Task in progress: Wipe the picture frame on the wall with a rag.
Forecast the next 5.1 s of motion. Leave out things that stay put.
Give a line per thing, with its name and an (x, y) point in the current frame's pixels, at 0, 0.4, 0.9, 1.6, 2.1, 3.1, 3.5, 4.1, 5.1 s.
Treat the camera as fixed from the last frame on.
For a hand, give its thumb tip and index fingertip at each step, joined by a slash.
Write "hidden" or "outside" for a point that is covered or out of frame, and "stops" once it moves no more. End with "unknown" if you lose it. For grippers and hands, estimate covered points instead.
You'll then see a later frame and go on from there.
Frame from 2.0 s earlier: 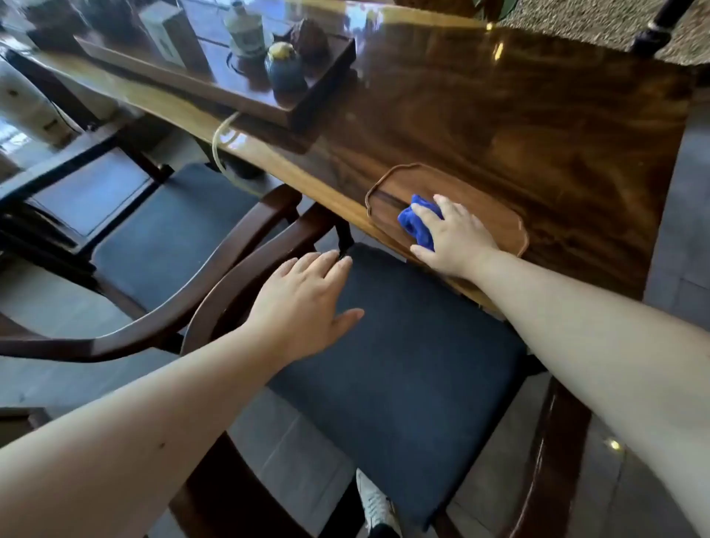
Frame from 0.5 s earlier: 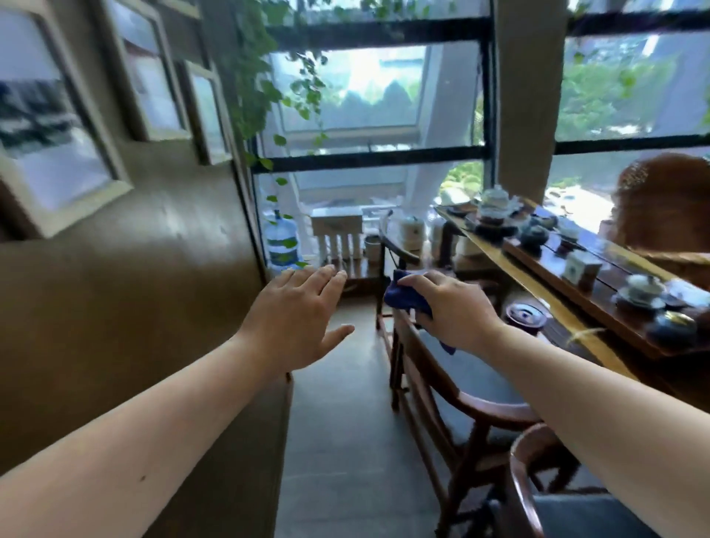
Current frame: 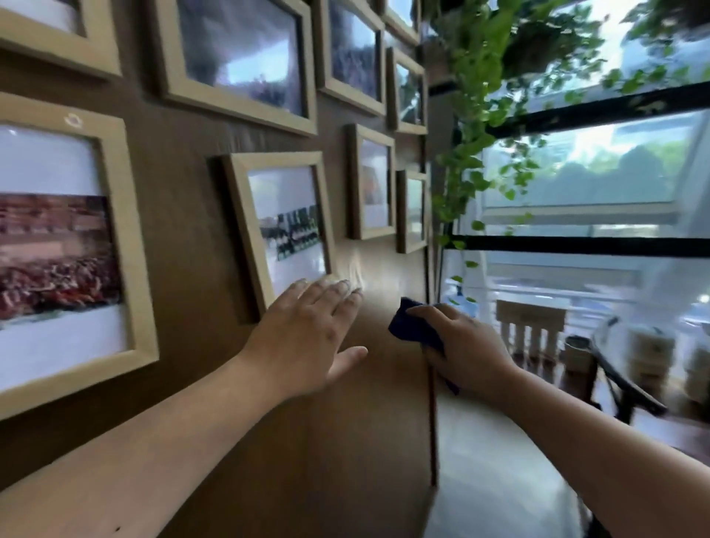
blue rag: (414, 325) (343, 239) (274, 197) (297, 230) (291, 271) (329, 269) (338, 245) (382, 191) (373, 152)
left hand: (369, 346)/(356, 286) (294, 247)/(272, 194) (269, 226)/(254, 152) (269, 234)/(251, 151) (267, 237)/(249, 155) (269, 233)/(253, 152) (289, 228)/(276, 160) (350, 196)/(343, 139) (372, 177)/(369, 122)
right hand: (425, 348)/(410, 312) (348, 257)/(340, 221) (275, 223)/(265, 186) (300, 250)/(287, 225) (301, 291)/(285, 270) (336, 285)/(324, 272) (341, 266)/(331, 242) (385, 207)/(377, 183) (366, 160)/(369, 141)

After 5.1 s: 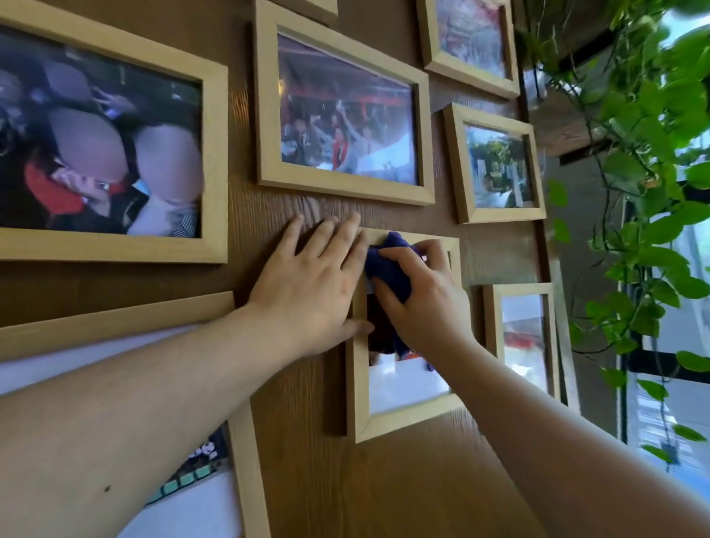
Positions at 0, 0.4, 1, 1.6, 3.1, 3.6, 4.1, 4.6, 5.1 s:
blue rag: (388, 268) (445, 273) (439, 302) (437, 338) (450, 337) (376, 137) (365, 98) (304, 82) (347, 125)
left hand: (378, 316)/(368, 221) (383, 320)/(368, 223) (383, 323)/(369, 224) (381, 323)/(366, 227) (361, 272)/(334, 195) (322, 182)/(276, 74) (325, 175)/(281, 66) (324, 177)/(270, 54) (325, 178)/(274, 51)
right hand: (373, 283)/(382, 249) (434, 280)/(443, 259) (429, 315)/(437, 295) (429, 355)/(432, 328) (442, 355)/(438, 328) (365, 137)/(366, 106) (366, 102)/(371, 71) (303, 102)/(302, 64) (342, 146)/(338, 113)

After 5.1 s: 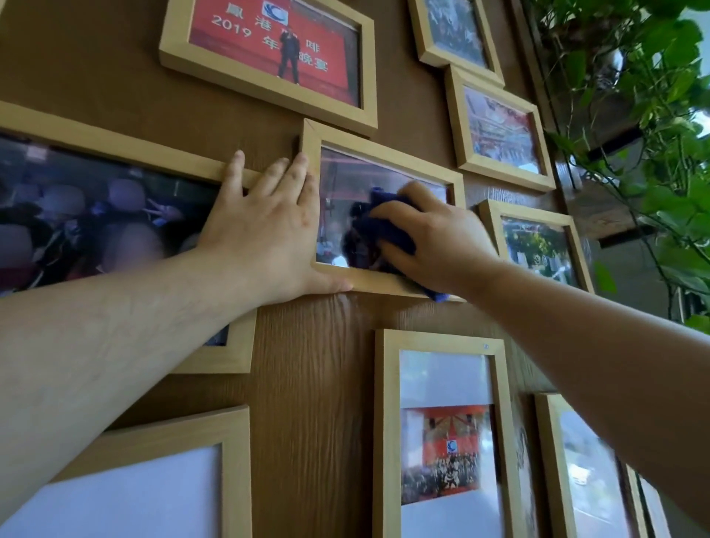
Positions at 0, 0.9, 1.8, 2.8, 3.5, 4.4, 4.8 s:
blue rag: (383, 224) (396, 250) (618, 403) (614, 435) (608, 468) (642, 515) outside
left hand: (359, 279)/(317, 161) (365, 283)/(327, 174) (594, 416)/(566, 316) (588, 468)/(574, 375) (579, 466)/(579, 385) stops
right hand: (378, 244)/(374, 213) (393, 268)/(385, 235) (612, 423)/(603, 391) (606, 445)/(608, 420) (599, 484)/(595, 452) (632, 530)/(626, 496) outside/(589, 534)

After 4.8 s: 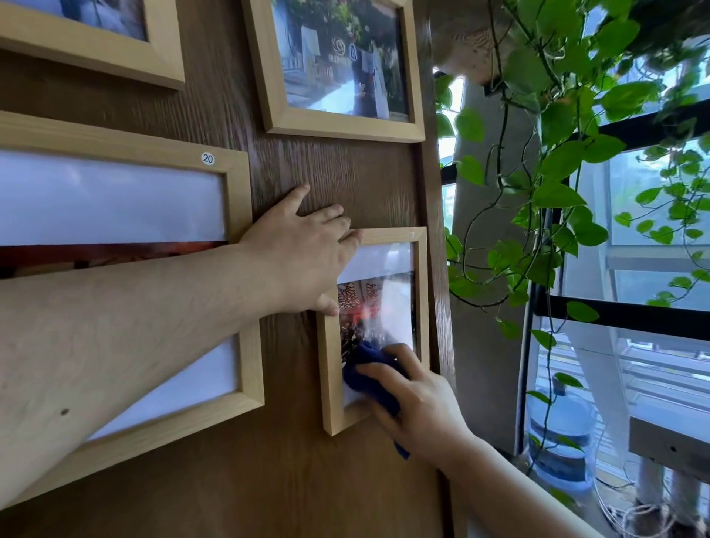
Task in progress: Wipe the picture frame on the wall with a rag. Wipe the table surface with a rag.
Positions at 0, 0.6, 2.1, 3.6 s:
blue rag: (372, 372) (375, 394) hidden hidden
left hand: (347, 307)/(364, 220) (345, 307)/(365, 221) outside unknown
right hand: (366, 398)/(360, 363) (369, 418)/(362, 387) unknown

